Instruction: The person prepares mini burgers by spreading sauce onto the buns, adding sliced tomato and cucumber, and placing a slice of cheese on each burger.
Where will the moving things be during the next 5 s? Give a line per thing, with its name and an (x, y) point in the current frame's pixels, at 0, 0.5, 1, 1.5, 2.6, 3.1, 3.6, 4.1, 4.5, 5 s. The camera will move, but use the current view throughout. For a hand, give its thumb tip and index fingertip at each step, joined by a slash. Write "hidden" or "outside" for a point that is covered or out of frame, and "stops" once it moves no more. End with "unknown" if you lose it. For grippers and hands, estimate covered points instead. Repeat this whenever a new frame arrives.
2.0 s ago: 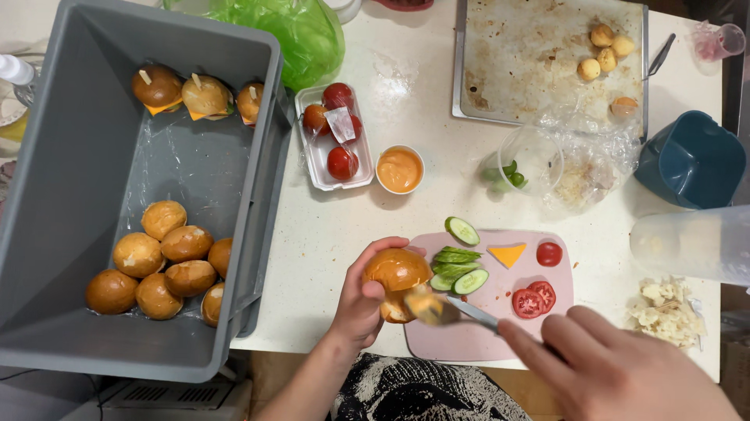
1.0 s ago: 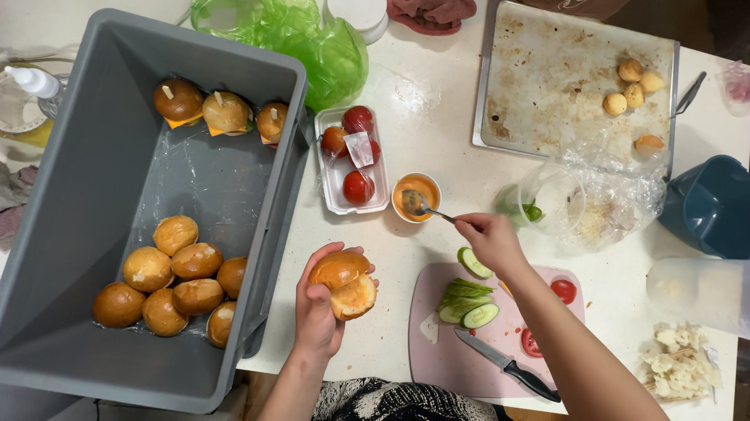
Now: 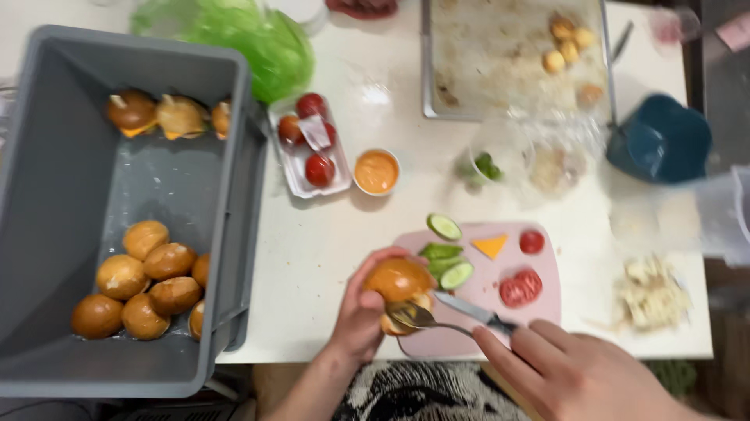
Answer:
split burger bun: (397, 292) (396, 304) (386, 312) (371, 308) (401, 332) (395, 299) (328, 279) (306, 257) (315, 253) (358, 255)
metal spoon: (445, 325) (453, 342) (442, 326) (457, 320) (498, 337) (447, 322) (451, 243) (389, 186) (408, 189) (448, 284)
left hand: (366, 301)/(407, 255) (363, 317)/(400, 263) (360, 328)/(393, 271) (339, 321)/(379, 265) (363, 349)/(418, 288) (377, 314)/(402, 264) (299, 288)/(330, 244) (274, 268)/(308, 228) (279, 258)/(314, 222) (318, 256)/(357, 224)
right hand: (535, 382)/(490, 324) outside/(498, 343) (535, 385)/(487, 325) (570, 359)/(529, 326) (554, 351)/(546, 345) (527, 378)/(494, 329) (497, 250)/(493, 243) (410, 196)/(408, 195) (433, 203)/(426, 208) (488, 307)/(483, 296)

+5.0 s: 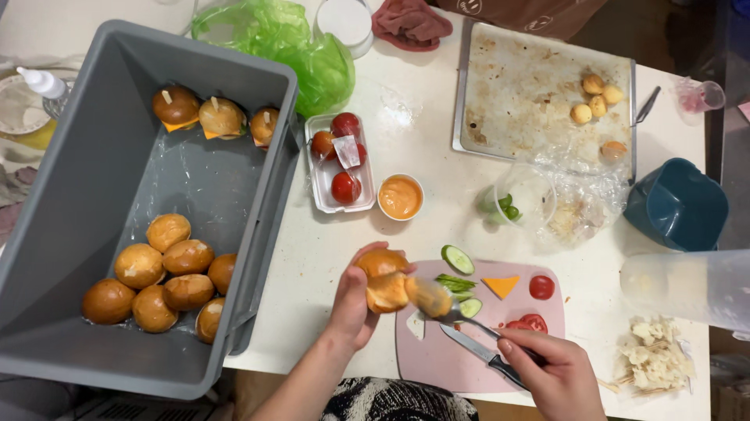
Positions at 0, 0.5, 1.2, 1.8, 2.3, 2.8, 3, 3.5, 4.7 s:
split burger bun: (386, 280) (412, 319) (406, 341) (406, 349) (419, 365) (422, 355) (424, 351) (431, 354) (408, 331)
metal spoon: (466, 319) (454, 364) (458, 370) (469, 377) (488, 380) (478, 397) (465, 393) (471, 395) (501, 390)
left hand: (350, 275)/(385, 247) (381, 315)/(424, 280) (380, 342)/(420, 299) (368, 355)/(419, 303) (379, 373)/(432, 318) (394, 368)/(436, 310) (400, 366)/(439, 309) (407, 371)/(444, 314) (373, 320)/(416, 289)
right hand: (505, 349)/(500, 336) (534, 414)/(501, 369) outside/(499, 374) (518, 404)/(511, 388) (537, 402)/(529, 406) outside/(542, 420) outside/(513, 412) outside/(513, 402) outside/(557, 401)

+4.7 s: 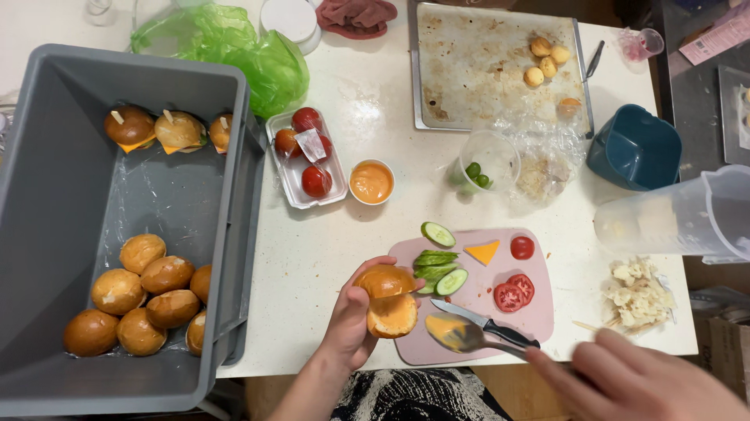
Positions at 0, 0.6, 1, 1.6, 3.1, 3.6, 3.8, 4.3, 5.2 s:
split burger bun: (389, 301) (362, 280) (330, 276) (329, 271) (540, 401) (466, 356) (455, 343) (436, 341) (424, 319)
metal spoon: (487, 344) (451, 296) (426, 223) (408, 202) (437, 204) stops
left hand: (352, 292)/(394, 261) (323, 274)/(358, 247) (285, 268)/(328, 247) (279, 265)/(327, 243) (503, 389)/(501, 343) (435, 348)/(440, 318) (422, 336)/(429, 308) (404, 336)/(415, 309) (426, 325)/(400, 301)
right hand: (580, 395)/(542, 346) (509, 317)/(502, 299) (455, 240)/(452, 245) (428, 222)/(432, 216) outside/(546, 363) (573, 333)/(577, 305) (555, 321)/(555, 298) (513, 308)/(518, 289) (530, 307)/(525, 295)

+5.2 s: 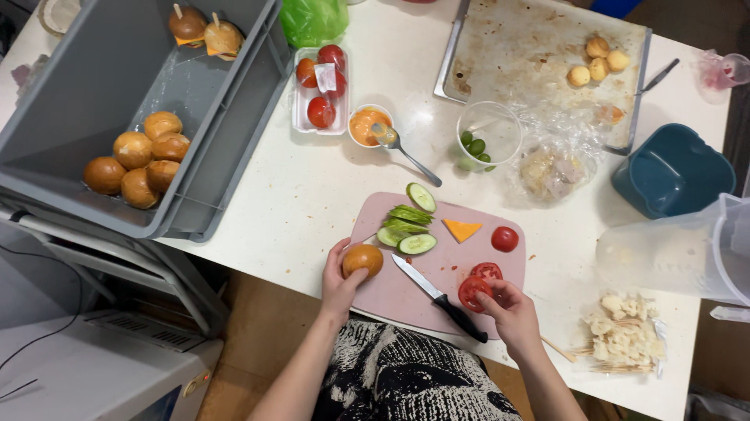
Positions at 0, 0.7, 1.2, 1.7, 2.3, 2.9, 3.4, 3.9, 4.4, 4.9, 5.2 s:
tomato slice: (475, 294) (476, 294) (484, 295) (481, 295) (473, 296) (478, 304) (472, 300) (469, 296) (469, 290) (469, 306) (474, 314)
left hand: (364, 270)/(351, 243) (443, 296)/(448, 277) (470, 292)/(482, 283) (468, 283)/(481, 281) (467, 291)/(473, 277) (483, 302)/(485, 295) (476, 310)/(478, 303) (475, 292)/(475, 289) (478, 286)/(479, 287) (408, 196)/(416, 187) (404, 207)/(411, 203)
right hand: (480, 294)/(481, 284) (499, 300)/(487, 283) (510, 300)/(494, 283) (511, 295)/(490, 285) (499, 295)/(486, 280) (492, 299)/(484, 296) (486, 305)/(478, 291) (481, 297)/(473, 287) (481, 293)/(474, 282) (487, 302)/(482, 293) (493, 312)/(486, 304)

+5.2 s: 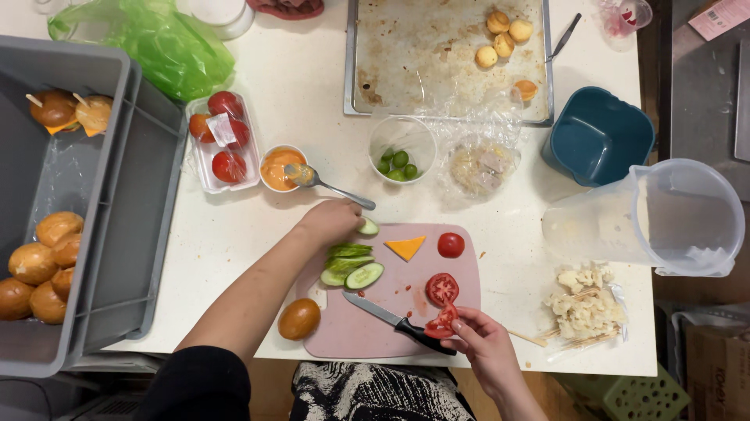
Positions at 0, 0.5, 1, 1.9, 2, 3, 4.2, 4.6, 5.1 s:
split burger bun: (299, 319) (299, 319) (299, 319) (296, 321) (299, 337) (283, 337) (308, 321) (312, 323) (328, 326)
tomato slice: (442, 323) (422, 314) (422, 341) hidden hidden hidden (344, 325) (341, 333) (351, 343)
cucumber slice: (367, 226) (409, 316) (408, 350) (388, 374) (367, 384) (306, 346) (312, 349) (307, 353) (315, 363)
left hand: (348, 233)/(354, 226) (393, 311)/(396, 295) (394, 339)/(397, 322) (307, 346)/(300, 300) (316, 356)/(300, 309) (301, 364)/(296, 296) (311, 319)/(319, 282) (305, 311)/(327, 283) (325, 308)/(348, 284)
right hand: (456, 321)/(449, 312) (430, 309)/(423, 302) (425, 333)/(415, 319) (404, 365)/(398, 349) (389, 373)/(382, 355) (331, 342)/(338, 313) (347, 331)/(351, 314) (348, 348)/(352, 314) (361, 351)/(368, 322)

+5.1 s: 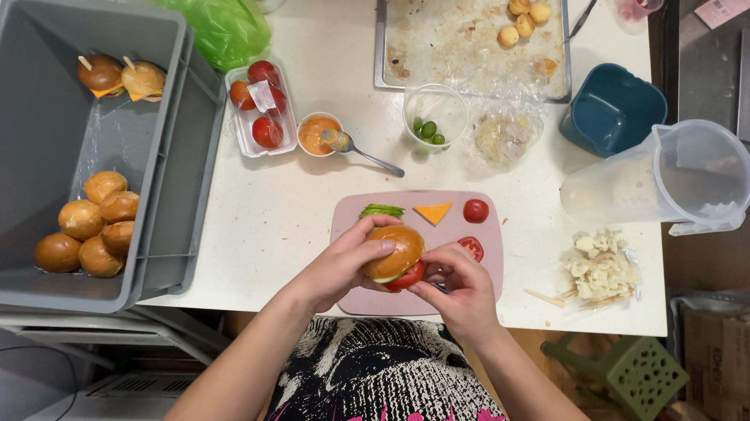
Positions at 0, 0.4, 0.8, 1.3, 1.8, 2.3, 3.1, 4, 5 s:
split burger bun: (393, 254) (403, 259) (421, 262) (443, 265) (446, 273) (451, 281) (463, 292) (462, 275) (455, 281)
tomato slice: (407, 277) (419, 283) (440, 291) (462, 292) (454, 301) (458, 316) (475, 329) (470, 315) (461, 327)
cucumber slice: (390, 277) (410, 278) (435, 278) (472, 279) (469, 289) (462, 301) (478, 309) (480, 297) (464, 306)
left hand: (389, 239)/(402, 225) (405, 276)/(414, 228) (424, 297)/(437, 228) (449, 305)/(463, 230) (448, 307)/(462, 236) (446, 307)/(468, 247) (459, 333)/(478, 251) (468, 313)/(479, 238) (454, 324)/(473, 242)
right hand: (414, 287)/(421, 260) (421, 289)/(438, 247) (440, 302)/(449, 238) (455, 299)/(476, 251) (469, 301)/(481, 260) (492, 288)/(497, 285) (487, 308)/(499, 288) (462, 314)/(475, 275) (476, 312)/(479, 292)

